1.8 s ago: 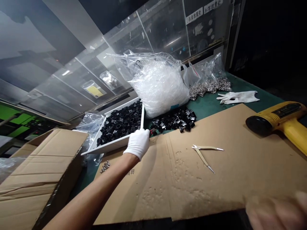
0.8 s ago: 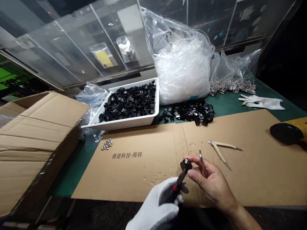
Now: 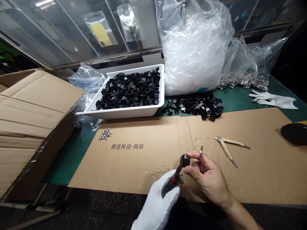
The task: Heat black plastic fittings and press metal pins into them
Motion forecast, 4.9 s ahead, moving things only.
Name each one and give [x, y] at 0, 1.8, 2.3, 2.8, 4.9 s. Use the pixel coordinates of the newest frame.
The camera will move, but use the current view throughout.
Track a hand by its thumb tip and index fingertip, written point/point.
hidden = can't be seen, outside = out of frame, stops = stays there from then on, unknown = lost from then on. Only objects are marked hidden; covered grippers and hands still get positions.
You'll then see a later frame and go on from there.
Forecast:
black and red pliers: [175, 178] [154, 169] [146, 160] [146, 156] [146, 160]
black plastic fitting with metal pin: [185, 160] [159, 156] [149, 147] [153, 144] [153, 153]
yellow heat gun: [297, 133] hidden hidden [238, 149] hidden
left hand: [181, 187]/[183, 171] [152, 170]/[163, 176] [145, 163]/[154, 164] [142, 152]/[154, 158] [143, 153]/[154, 169]

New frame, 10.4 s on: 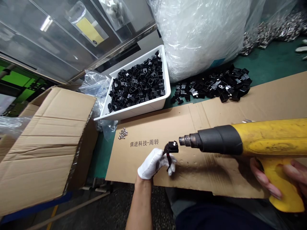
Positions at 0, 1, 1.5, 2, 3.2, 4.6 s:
black and red pliers: [166, 155] [165, 151] [171, 152] [170, 152] [172, 152] [170, 149]
black plastic fitting with metal pin: [173, 147] [168, 138] [179, 139] [179, 139] [181, 139] [172, 135]
yellow heat gun: [259, 141] [261, 139] [264, 137] [267, 135] stops
left hand: [161, 150]/[175, 163] [162, 150]/[173, 151] [172, 154]/[175, 147] [172, 154]/[173, 147] [174, 155]/[173, 147] [174, 152]/[170, 148]

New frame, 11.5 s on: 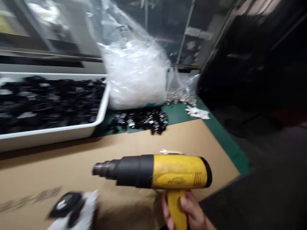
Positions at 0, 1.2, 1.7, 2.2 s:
black and red pliers: [76, 214] [77, 210] outside [104, 208]
black plastic fitting with metal pin: [65, 204] [71, 183] [99, 192] [110, 177]
yellow heat gun: [168, 172] hidden [194, 146] [194, 146]
left hand: [104, 190]/[104, 196] [100, 215]/outside outside [112, 200]/[110, 190]

